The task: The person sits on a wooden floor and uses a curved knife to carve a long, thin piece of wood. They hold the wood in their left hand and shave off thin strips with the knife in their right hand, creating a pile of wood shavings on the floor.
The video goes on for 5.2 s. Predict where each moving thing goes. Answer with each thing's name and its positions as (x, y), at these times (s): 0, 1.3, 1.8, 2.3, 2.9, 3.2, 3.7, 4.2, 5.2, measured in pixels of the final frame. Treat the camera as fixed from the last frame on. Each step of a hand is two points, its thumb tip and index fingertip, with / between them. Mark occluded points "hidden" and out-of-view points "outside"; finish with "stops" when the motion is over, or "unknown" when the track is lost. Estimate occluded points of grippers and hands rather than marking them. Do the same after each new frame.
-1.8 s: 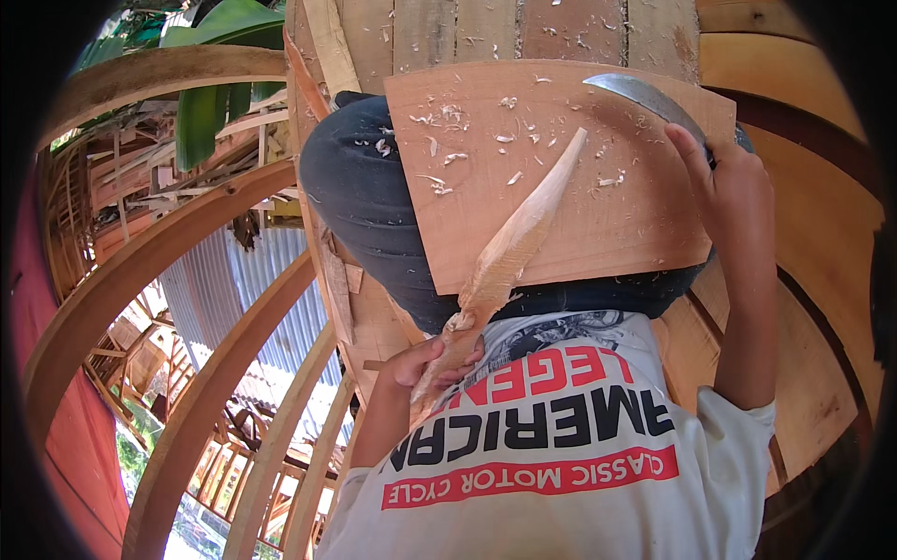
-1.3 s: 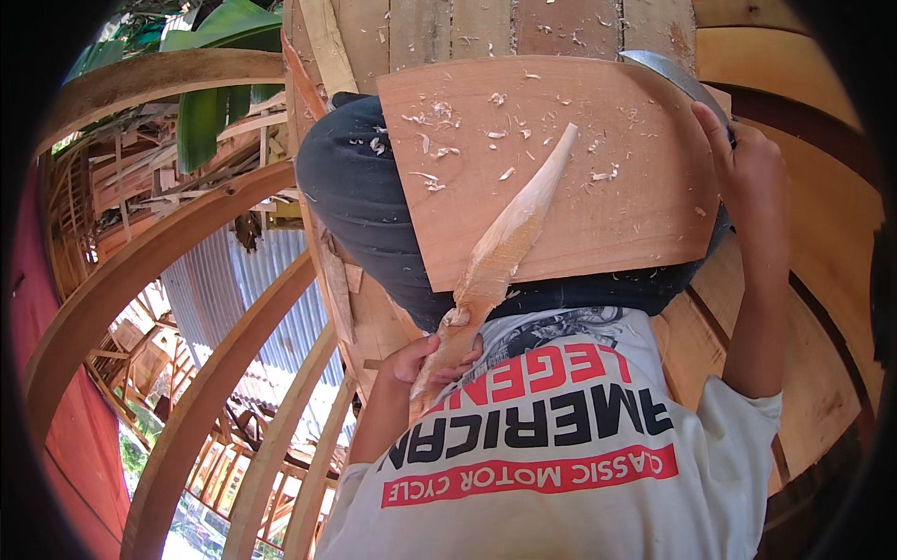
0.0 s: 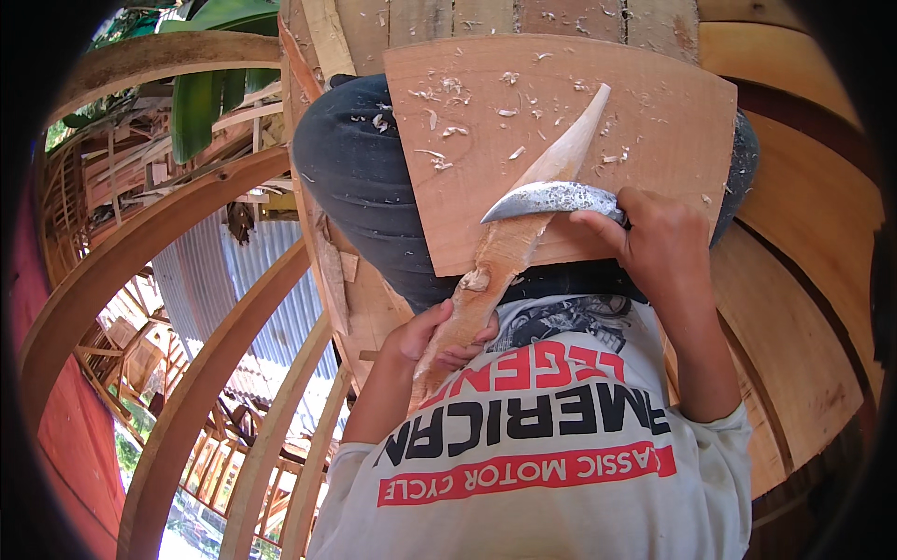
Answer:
curved carving knife: (575, 199) (583, 176) (611, 163) (711, 151) (797, 124) (799, 122) (771, 157) (756, 135) (751, 137)
long tapered piece of wood: hidden (489, 237) (498, 199) (582, 192) (621, 143) (653, 161) (654, 189) (657, 191) (659, 195)
right hand: (578, 217)/(629, 221) (605, 216)/(621, 221) (641, 245)/(627, 249) (745, 272)/(715, 208) (788, 239)/(766, 168) (796, 228)/(768, 174) (779, 264)/(755, 227) (767, 237)/(743, 201) (746, 251)/(725, 220)

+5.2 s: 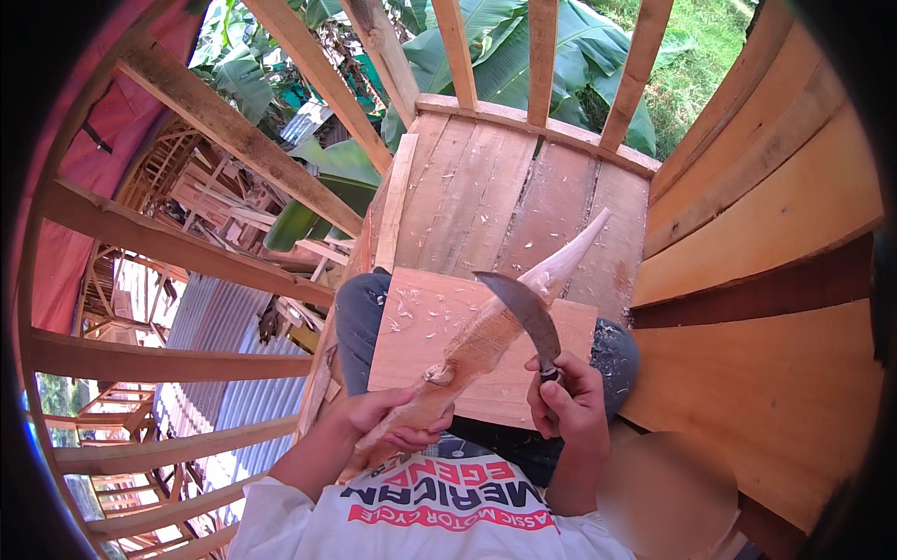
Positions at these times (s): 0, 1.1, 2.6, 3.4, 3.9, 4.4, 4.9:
curved carving knife: (538, 321) (535, 309) (532, 316) (484, 379) (524, 316) (489, 324) (480, 334)
long tapered piece of wood: (471, 351) (470, 348) (455, 353) (451, 356) (461, 368) (430, 357) (428, 383)
left hand: (410, 385)/(430, 430) (410, 382)/(428, 428) (399, 392)/(421, 433) (394, 398)/(418, 436) (401, 411)/(421, 442) (377, 393)/(404, 434) (396, 405)/(413, 442)
right hand: (535, 389)/(519, 370) (533, 367)/(519, 359) (537, 361)/(537, 355) (510, 418)/(501, 403) (531, 375)/(520, 364) (489, 391)/(487, 367) (499, 376)/(505, 364)

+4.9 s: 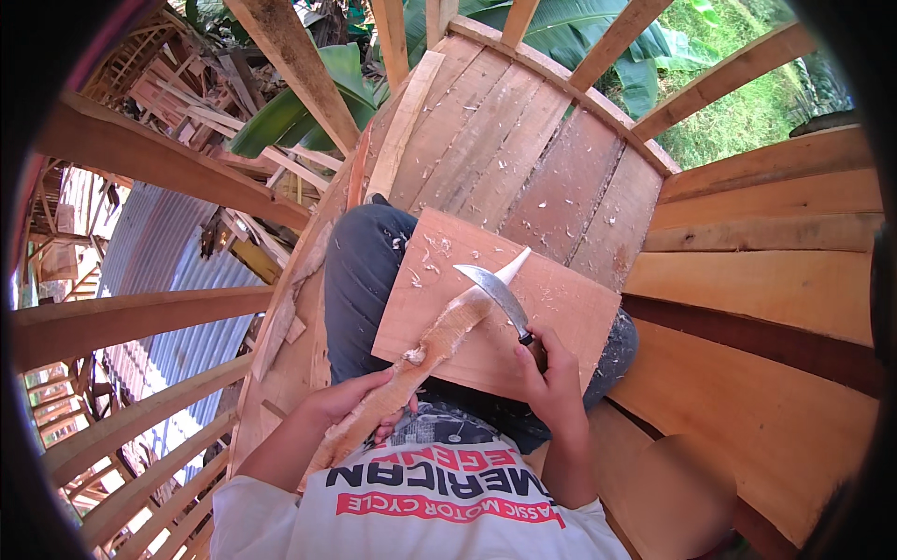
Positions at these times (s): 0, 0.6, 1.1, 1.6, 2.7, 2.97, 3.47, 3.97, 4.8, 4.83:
curved carving knife: (506, 301) (501, 320) (511, 315) (518, 310) (516, 314) (626, 289) (593, 291) (574, 300) (651, 295) (595, 299)
long tapered piece of wood: (433, 346) (446, 350) (444, 352) (447, 348) (438, 357) (434, 361) (432, 364) (431, 364) (427, 357) (428, 355)
left hand: (394, 369)/(412, 412) (398, 374)/(409, 410) (397, 374)/(411, 412) (399, 373)/(415, 409) (385, 379)/(400, 407) (381, 379)/(400, 406) (376, 378)/(400, 401) (374, 377)/(397, 404) (369, 385)/(388, 412) (372, 381)/(391, 408)
right hand: (523, 351)/(527, 338) (514, 338)/(536, 349) (516, 327)/(548, 340) (525, 321)/(560, 334) (525, 321)/(554, 345) (617, 302)/(627, 339) (587, 311)/(606, 345) (573, 317)/(592, 348) (652, 308)/(647, 348) (621, 315)/(624, 351)

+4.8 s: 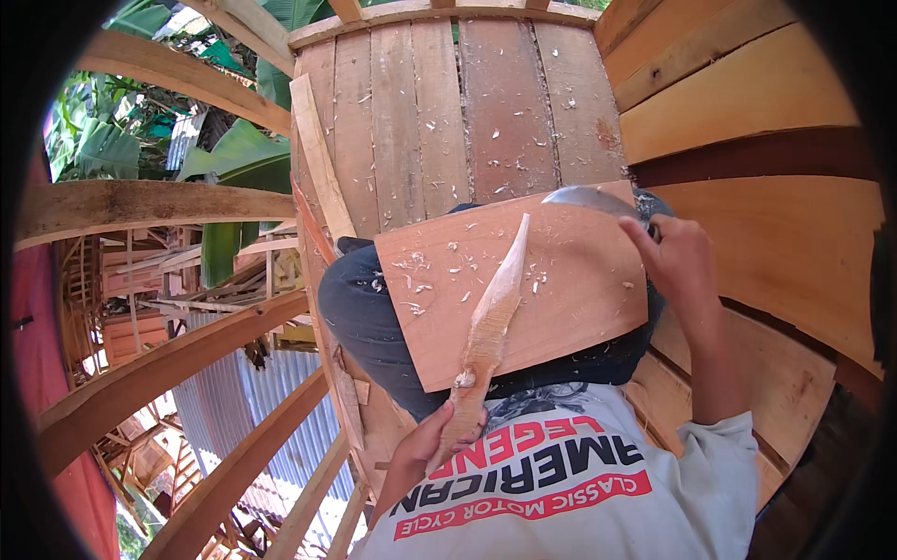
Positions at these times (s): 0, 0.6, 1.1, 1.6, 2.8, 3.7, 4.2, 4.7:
curved carving knife: (607, 203) (644, 164) (575, 204) (592, 197) (536, 286) (550, 317) (617, 207) (573, 280)
long tapered piece of wood: (484, 349) (483, 353) (488, 346) (481, 346) (483, 346) (499, 353) (510, 357) (510, 350)
left hand: (447, 405)/(479, 416) (447, 399)/(478, 411) (449, 397)/(478, 408) (443, 396)/(477, 408) (466, 409)/(457, 402) (469, 406)/(464, 409) (475, 409)/(468, 411) (478, 406)/(467, 408)
right hand: (642, 208)/(667, 239) (642, 187)/(669, 215) (588, 225)/(624, 245) (602, 219)/(636, 242) (557, 300)/(587, 302) (559, 328)/(600, 320) (621, 224)/(662, 249) (574, 298)/(618, 285)

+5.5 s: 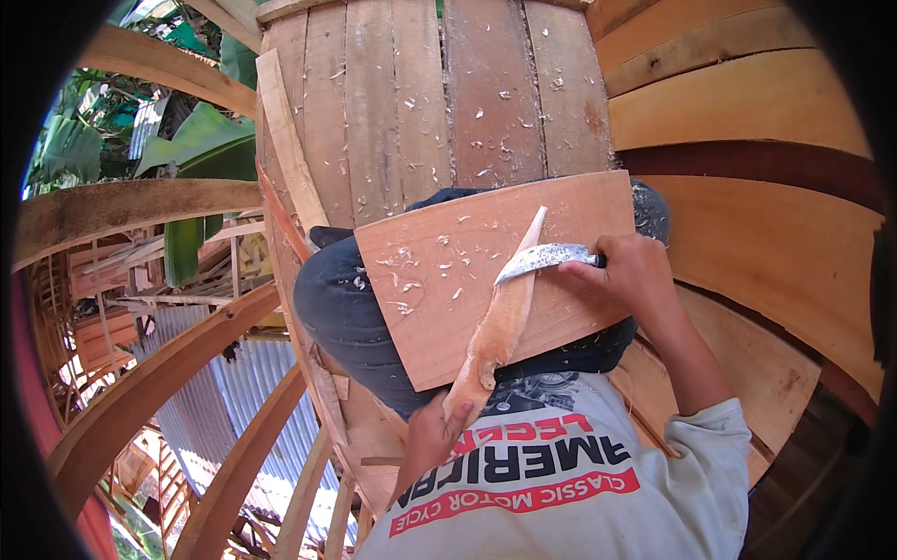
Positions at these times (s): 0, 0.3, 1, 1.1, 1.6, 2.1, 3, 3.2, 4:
curved carving knife: (558, 253) (611, 203) (597, 215) (578, 234) (532, 273) (529, 276) (572, 276) (587, 271) (671, 238)
long tapered piece of wood: (493, 339) (494, 350) (480, 340) (474, 340) (439, 346) (428, 351) (498, 319) (507, 307) (574, 276)
left hand: (470, 400)/(459, 398) (467, 403)/(456, 402) (454, 400)/(459, 404) (448, 399)/(459, 409) (426, 395)/(434, 429) (423, 430)/(445, 425) (499, 396)/(465, 381) (507, 386)/(461, 367) (546, 351)/(500, 326)
right hand: (573, 252)/(613, 251) (611, 223)/(644, 245) (613, 228)/(637, 251) (591, 250)/(612, 266) (556, 295)/(574, 292) (551, 298)/(572, 293) (575, 294)/(590, 289) (586, 291)/(597, 288) (631, 273)/(617, 268)

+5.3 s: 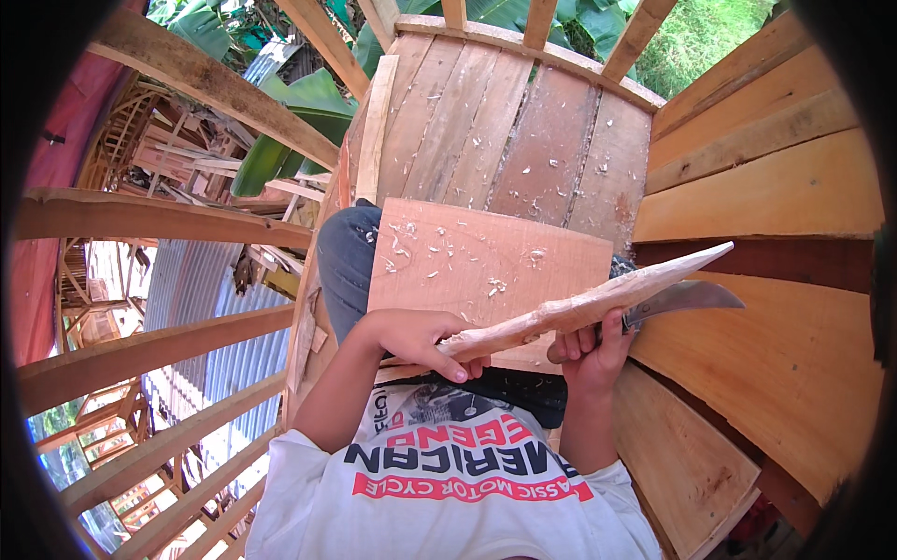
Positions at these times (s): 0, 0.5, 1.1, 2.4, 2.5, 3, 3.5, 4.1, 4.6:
curved carving knife: (664, 300) (665, 298) (657, 291) (539, 298) (510, 300) (463, 320) (532, 260) (540, 277) (484, 339)
long tapered piece of wood: (540, 322) (546, 320) (548, 310) (437, 332) (428, 335) (421, 348) (422, 348) (426, 354) (423, 358)
left hand: (462, 386)/(482, 365) (464, 366)/(492, 353) (523, 350)/(503, 356) (435, 377)/(421, 347) (423, 381)/(417, 352) (417, 386)/(411, 374) (417, 386)/(403, 375) (420, 389)/(399, 373) (424, 391)/(400, 369)
right hand: (616, 308)/(597, 306) (612, 308)/(593, 305) (601, 300)/(585, 303) (520, 310)/(515, 317) (505, 315)/(513, 331) (467, 332)/(510, 350) (528, 276)/(569, 307) (533, 293)/(574, 319) (481, 347)/(529, 350)

